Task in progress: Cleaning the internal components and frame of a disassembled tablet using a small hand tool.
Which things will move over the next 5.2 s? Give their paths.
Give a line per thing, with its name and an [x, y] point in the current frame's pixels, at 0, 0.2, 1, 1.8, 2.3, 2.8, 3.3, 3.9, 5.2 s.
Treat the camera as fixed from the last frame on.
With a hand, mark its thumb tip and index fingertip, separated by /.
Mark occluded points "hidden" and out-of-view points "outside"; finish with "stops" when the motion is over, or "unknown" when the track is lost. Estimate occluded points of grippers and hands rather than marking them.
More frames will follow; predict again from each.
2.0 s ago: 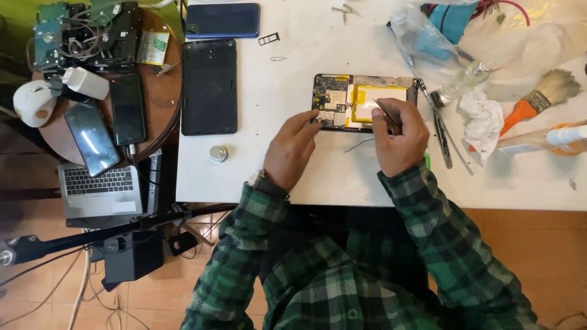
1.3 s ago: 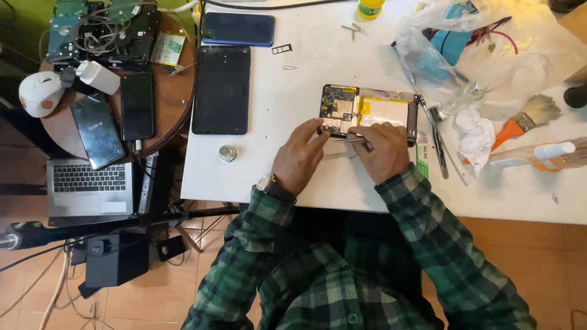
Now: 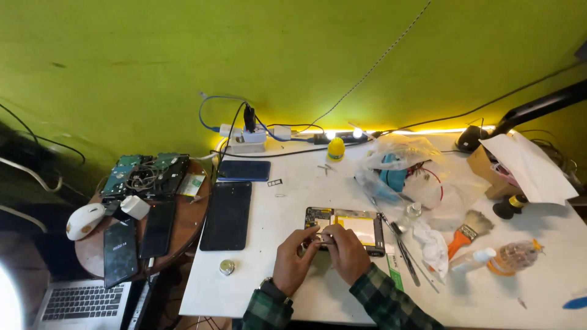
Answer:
left hand: [318, 243]/[318, 227] [317, 239]/[317, 235] [302, 235]/[304, 227] [301, 237]/[305, 228] [302, 237]/[306, 229] [302, 236]/[306, 228] [302, 237]/[306, 228] [305, 237]/[307, 228] [297, 233]/[300, 225]
right hand: [326, 238]/[325, 236] [322, 240]/[322, 236] [322, 229]/[328, 221] [332, 233]/[331, 232] stops

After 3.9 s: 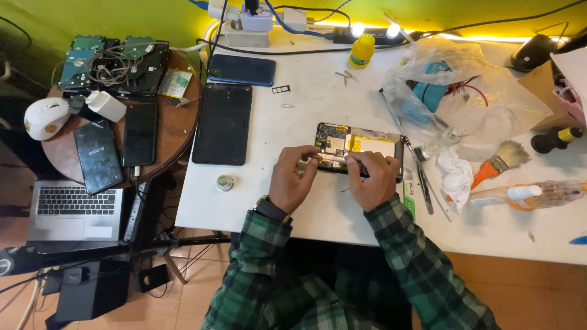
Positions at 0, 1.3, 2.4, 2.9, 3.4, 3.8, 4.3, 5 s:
silver metal tweezers: [344, 159] [347, 167] [347, 167] [344, 171] [331, 183] [343, 177] [386, 153] [395, 153]
left hand: [315, 161]/[319, 151] [305, 155]/[310, 147] [319, 158]/[311, 151] [319, 160]/[311, 152] [318, 160]/[312, 155] [315, 156]/[312, 155] [318, 160]/[313, 155] [339, 162]/[332, 143]
right hand: [347, 156]/[347, 159] [344, 163]/[348, 160] [345, 163]/[349, 161] [335, 169]/[344, 160] [323, 184]/[328, 168] [335, 171]/[338, 159] [377, 146]/[376, 138] [385, 143]/[385, 136]

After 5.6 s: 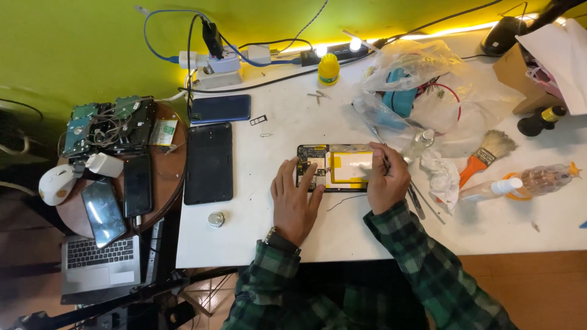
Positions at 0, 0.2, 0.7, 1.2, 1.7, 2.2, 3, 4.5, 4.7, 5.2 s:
opened tablet with exposed board and battery: [342, 168] [342, 168] [338, 167] [326, 186] stops
silver metal tweezers: [384, 161] [373, 161] [365, 148] [358, 162] [360, 155] [371, 162] [368, 156] [328, 190] [325, 186] [320, 185]
left hand: [321, 185]/[314, 166] [326, 189]/[324, 168] [316, 188]/[296, 164] [292, 184]/[286, 166] [288, 181]/[291, 167] [284, 195]/[285, 181] [275, 189]/[276, 190] [294, 177]/[295, 171] stops
right hand: [379, 150]/[373, 145] [363, 155]/[368, 143] [366, 147]/[357, 133] [349, 169]/[355, 153] [351, 169]/[348, 151] [329, 172]/[324, 168] [364, 166]/[360, 151] [323, 191]/[321, 181] [321, 186]/[317, 178] [319, 185]/[315, 178]

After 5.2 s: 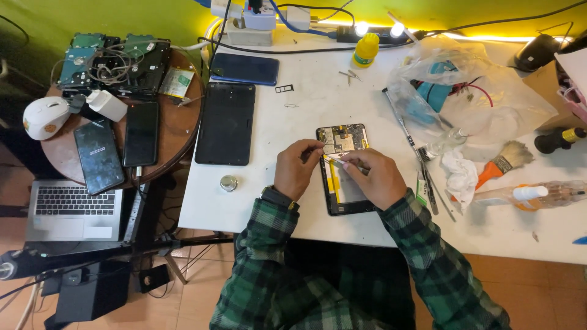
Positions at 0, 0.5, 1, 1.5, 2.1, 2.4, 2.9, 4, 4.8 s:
silver metal tweezers: [349, 164] [350, 165] [346, 167] [347, 167] [348, 166] [349, 167] [363, 142] [348, 135] [347, 136]
left hand: [320, 151]/[322, 145] [321, 151]/[323, 145] [310, 157]/[317, 153] [314, 159]/[321, 155] [315, 160]/[323, 155] [317, 165]/[323, 156] [318, 165]/[324, 155] [320, 159]/[320, 158] [323, 167]/[325, 162]
right hand: [347, 164]/[343, 157] [346, 164]/[344, 157] [347, 164]/[343, 159] [347, 165]/[343, 159] [346, 165]/[344, 159] [346, 165]/[343, 159] [378, 155]/[363, 151] [339, 144]/[344, 133] [336, 146]/[342, 135]

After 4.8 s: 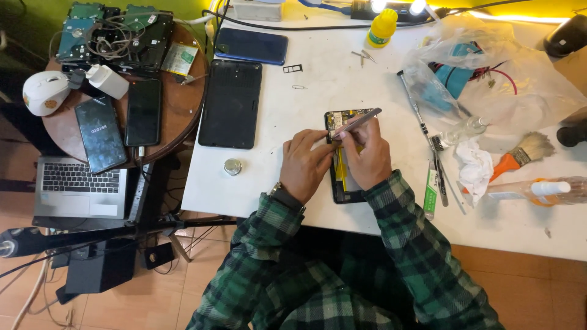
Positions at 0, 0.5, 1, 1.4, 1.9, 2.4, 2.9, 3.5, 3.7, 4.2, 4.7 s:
left hand: [330, 153]/[332, 148] [330, 154]/[333, 147] [330, 153]/[332, 148] [329, 154]/[331, 149] [329, 152]/[330, 146] [330, 151]/[330, 145] [314, 145]/[315, 137] [311, 143]/[314, 145] [309, 140]/[314, 144] [313, 138]/[315, 142] [314, 138]/[316, 141]

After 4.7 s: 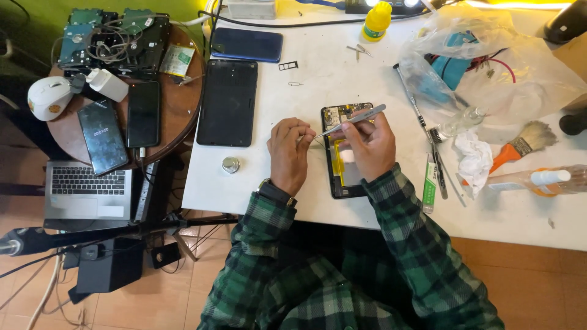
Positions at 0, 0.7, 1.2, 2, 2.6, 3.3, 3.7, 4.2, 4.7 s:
silver metal tweezers: [356, 119] [359, 119] [357, 124] [367, 124] stops
left hand: [310, 134]/[313, 137] [311, 135]/[314, 137] [311, 134]/[313, 136] [312, 136]/[319, 135] [323, 144]/[326, 139] [323, 143]/[327, 135] [323, 144]/[327, 137] stops
right hand: [344, 126]/[354, 116] [351, 123]/[358, 116] [348, 128]/[355, 119] [360, 126]/[370, 121] stops

